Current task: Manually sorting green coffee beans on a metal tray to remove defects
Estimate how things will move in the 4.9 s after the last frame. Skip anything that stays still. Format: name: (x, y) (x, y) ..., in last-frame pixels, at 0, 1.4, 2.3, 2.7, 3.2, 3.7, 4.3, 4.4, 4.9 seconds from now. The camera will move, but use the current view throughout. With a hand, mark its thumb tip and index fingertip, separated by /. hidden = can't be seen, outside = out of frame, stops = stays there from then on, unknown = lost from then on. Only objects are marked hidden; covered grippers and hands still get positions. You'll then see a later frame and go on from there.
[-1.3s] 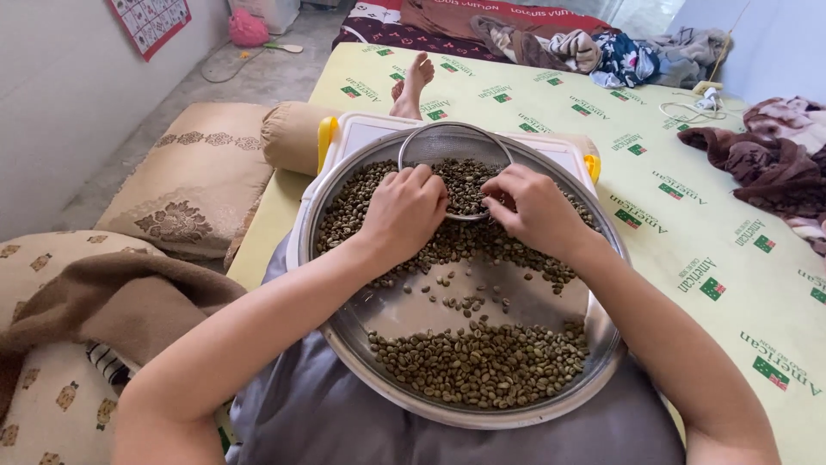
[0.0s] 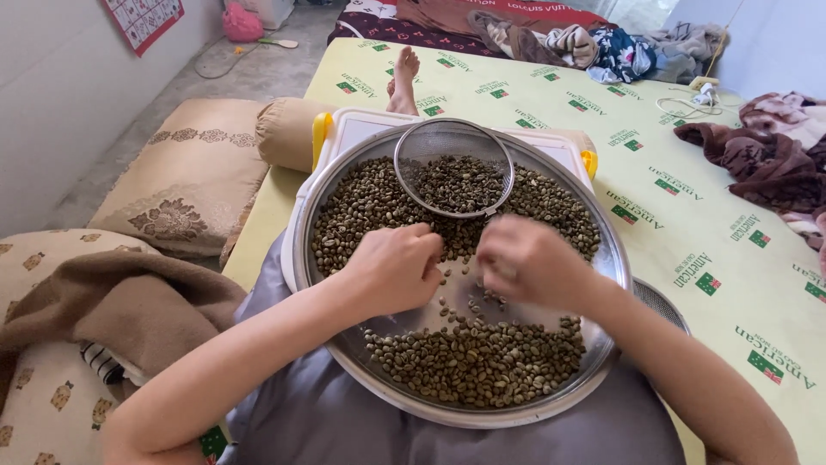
small bunch of green coffee beans: (470, 300) (465, 322) hidden hidden hidden hidden hidden hidden hidden
green coffee bean: hidden hidden hidden (465, 268) (465, 254) (478, 196) hidden hidden hidden
green coffee bean: hidden hidden hidden hidden hidden (462, 261) (455, 217) (444, 198) hidden
left hand: (430, 270)/(426, 266) (439, 291)/(446, 303) (432, 262)/(437, 257) (438, 279)/(440, 268) (448, 272)/(445, 262) (453, 268)/(448, 261) (451, 216)/(448, 216) (441, 198)/(437, 200) (445, 247)/(438, 247)
right hand: (484, 263)/(489, 264) (482, 280)/(471, 272) (489, 260)/(469, 251) (479, 276)/(474, 271) (477, 275)/(476, 260) (484, 197)/(482, 193) (482, 259)/(488, 258) (478, 258)/(487, 258) (472, 255)/(475, 251)

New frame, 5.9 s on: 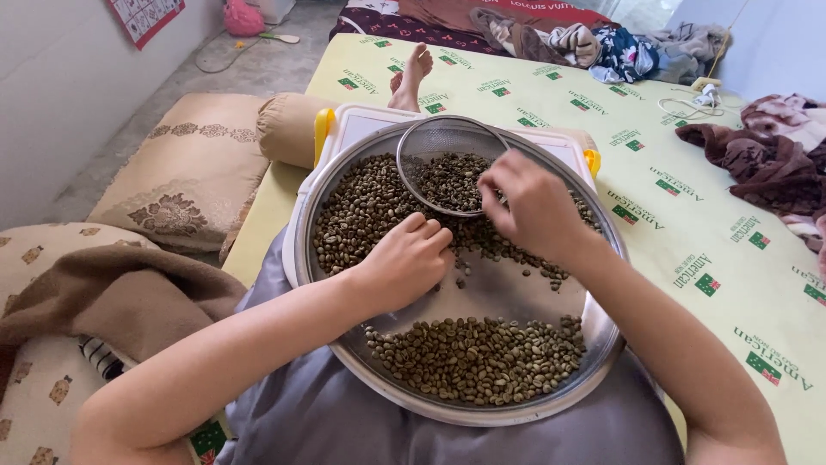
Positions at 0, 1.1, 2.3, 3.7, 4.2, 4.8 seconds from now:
small bunch of green coffee beans: (461, 271) (462, 307) (461, 319) hidden hidden hidden
left hand: (444, 250)/(433, 255) (438, 191)/(433, 192) (433, 256)/(428, 245) (439, 255)/(433, 248) (439, 244)/(435, 243) (440, 257)/(439, 240)
right hand: (485, 192)/(487, 189) (468, 282)/(459, 284) (456, 253)/(462, 250) (463, 245)/(465, 237) (480, 233)/(485, 230) (471, 260)/(473, 255)

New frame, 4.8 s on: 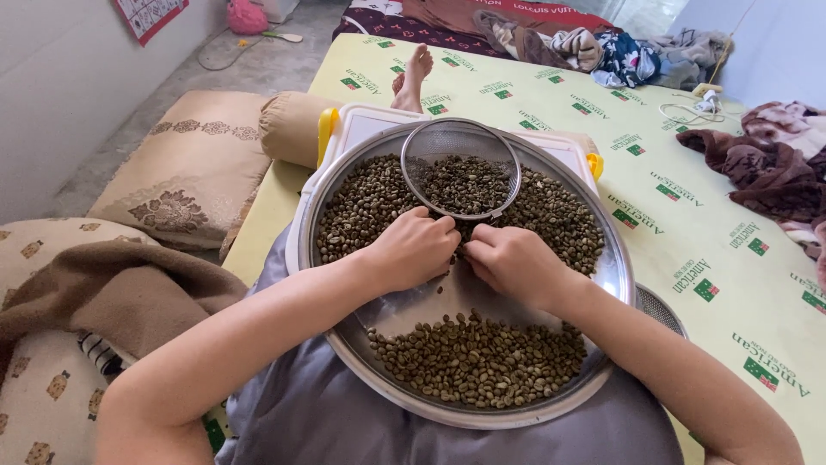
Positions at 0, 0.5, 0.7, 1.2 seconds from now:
left hand: (443, 258)/(442, 241) (449, 204)/(445, 202) (435, 191)/(433, 190) (444, 251)/(442, 244)

